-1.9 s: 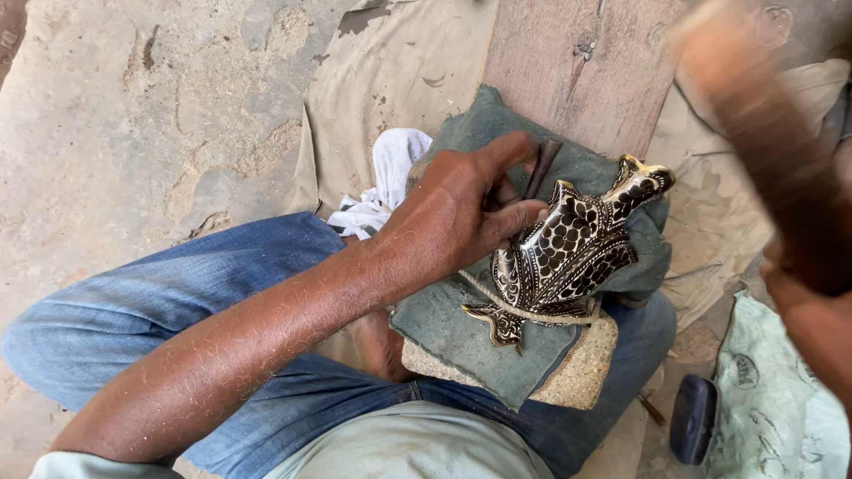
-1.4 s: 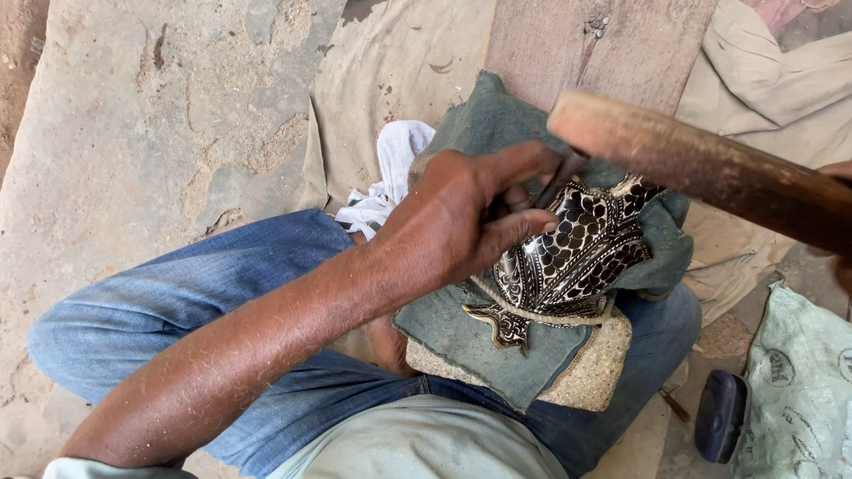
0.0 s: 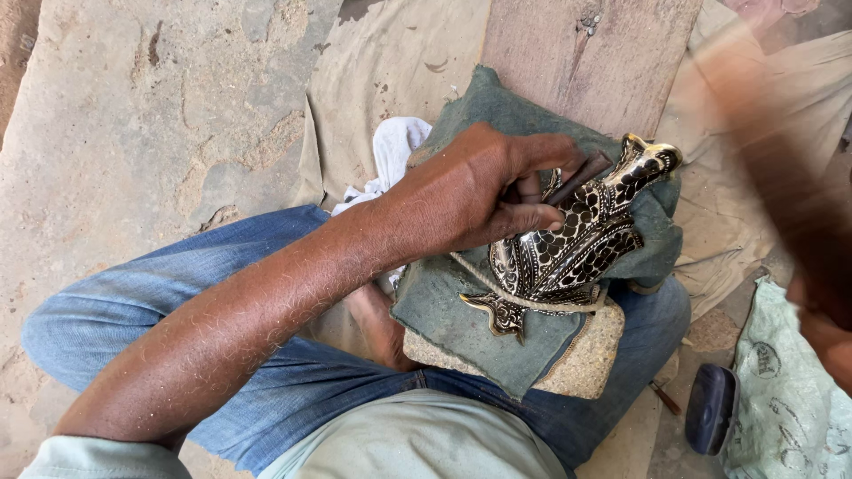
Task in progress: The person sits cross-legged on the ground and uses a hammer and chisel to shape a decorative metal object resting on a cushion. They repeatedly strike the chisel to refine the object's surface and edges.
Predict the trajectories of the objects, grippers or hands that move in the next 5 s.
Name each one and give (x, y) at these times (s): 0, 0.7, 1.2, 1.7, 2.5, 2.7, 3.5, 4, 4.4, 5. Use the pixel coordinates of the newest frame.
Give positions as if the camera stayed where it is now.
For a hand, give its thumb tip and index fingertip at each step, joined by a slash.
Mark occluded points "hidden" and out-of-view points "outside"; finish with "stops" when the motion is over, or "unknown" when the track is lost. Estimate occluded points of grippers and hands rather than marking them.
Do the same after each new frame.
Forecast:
flat wooden mallet stick: (785, 166) (732, 220) (770, 172) (774, 194) (797, 186) (803, 314) (789, 423) (796, 269) (763, 301) (695, 321)
dark steel chisel: (575, 181) (571, 178) (570, 172) (576, 172) (582, 173) (582, 173) (504, 233) (524, 247) (518, 251) (514, 256)
left hand: (560, 225)/(581, 159) (558, 219)/(573, 161) (560, 211)/(586, 158) (562, 210)/(593, 158) (562, 210)/(609, 160) (561, 211)/(609, 166) (506, 273)/(514, 224) (510, 284)/(536, 230) (507, 280)/(532, 227) (505, 286)/(543, 234)
right hand: (783, 313)/(780, 284) (772, 313)/(778, 292) (762, 295)/(773, 283) (755, 290)/(765, 285) (755, 296)/(761, 293) (764, 298)/(775, 284) (718, 416)/(717, 384) (706, 400)/(756, 357) (692, 406)/(731, 381) (691, 416)/(731, 366)

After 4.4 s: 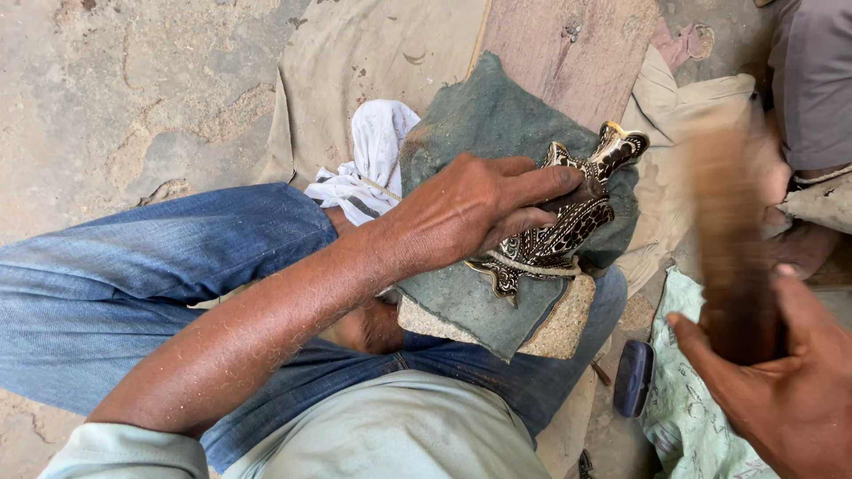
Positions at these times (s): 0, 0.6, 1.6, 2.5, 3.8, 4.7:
flat wooden mallet stick: (732, 246) (675, 268) (656, 276) (743, 310) (707, 405) (747, 121)
dark steel chisel: (566, 197) (560, 203) (558, 208) (564, 213) (578, 166) (572, 162)
left hand: (554, 223)/(580, 176) (551, 229)/(587, 183) (546, 235)/(588, 188) (538, 235)/(589, 192) (563, 202)/(591, 151) (569, 194)/(585, 145)
right hand: (678, 335)/(709, 310) (675, 344)/(705, 302) (650, 353)/(687, 326) (653, 347)/(683, 338) (650, 350)/(678, 335) (708, 237)/(722, 205)

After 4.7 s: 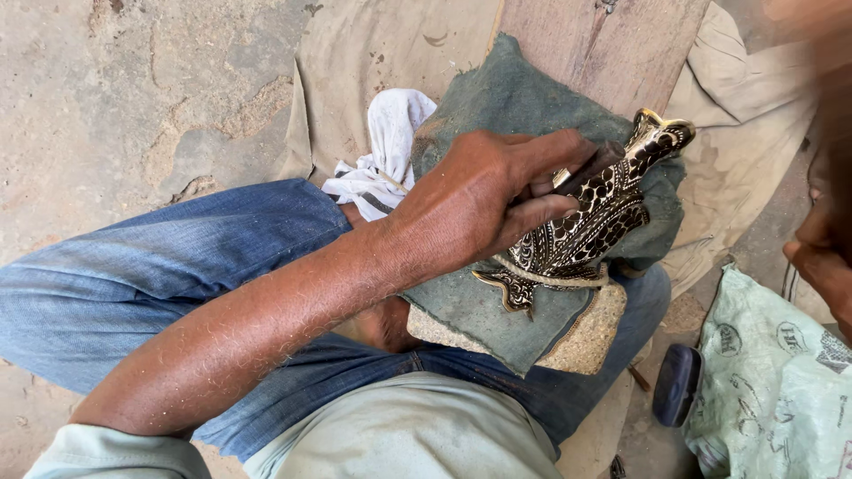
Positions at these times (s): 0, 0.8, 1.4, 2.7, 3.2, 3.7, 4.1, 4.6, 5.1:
flat wooden mallet stick: (828, 106) (663, 343) outside outside outside (570, 419) (631, 389) (607, 346) (654, 342)
dark steel chisel: (583, 174) (438, 175) hidden hidden hidden (498, 445) (540, 345) (609, 217) (620, 238)
black and gold patterned metal vase: (582, 217) (582, 217) (608, 232) (526, 224) (554, 217) (549, 194) stops
left hand: (578, 212)/(599, 153) (460, 207)/(451, 186) (717, 228)/(718, 171) (628, 149)/(673, 84) (621, 194)/(631, 106) (467, 475)/(503, 455) (525, 374)/(545, 343) (590, 265)/(604, 213) (613, 274)/(630, 229)
right hand: (768, 245)/(789, 207) (619, 369)/(641, 350) (650, 336)/(670, 313) (613, 335)/(638, 304) (603, 328)/(630, 297) (559, 382)/(594, 337) (605, 415)/(636, 373) (567, 368)/(583, 346) (616, 375)/(632, 354)

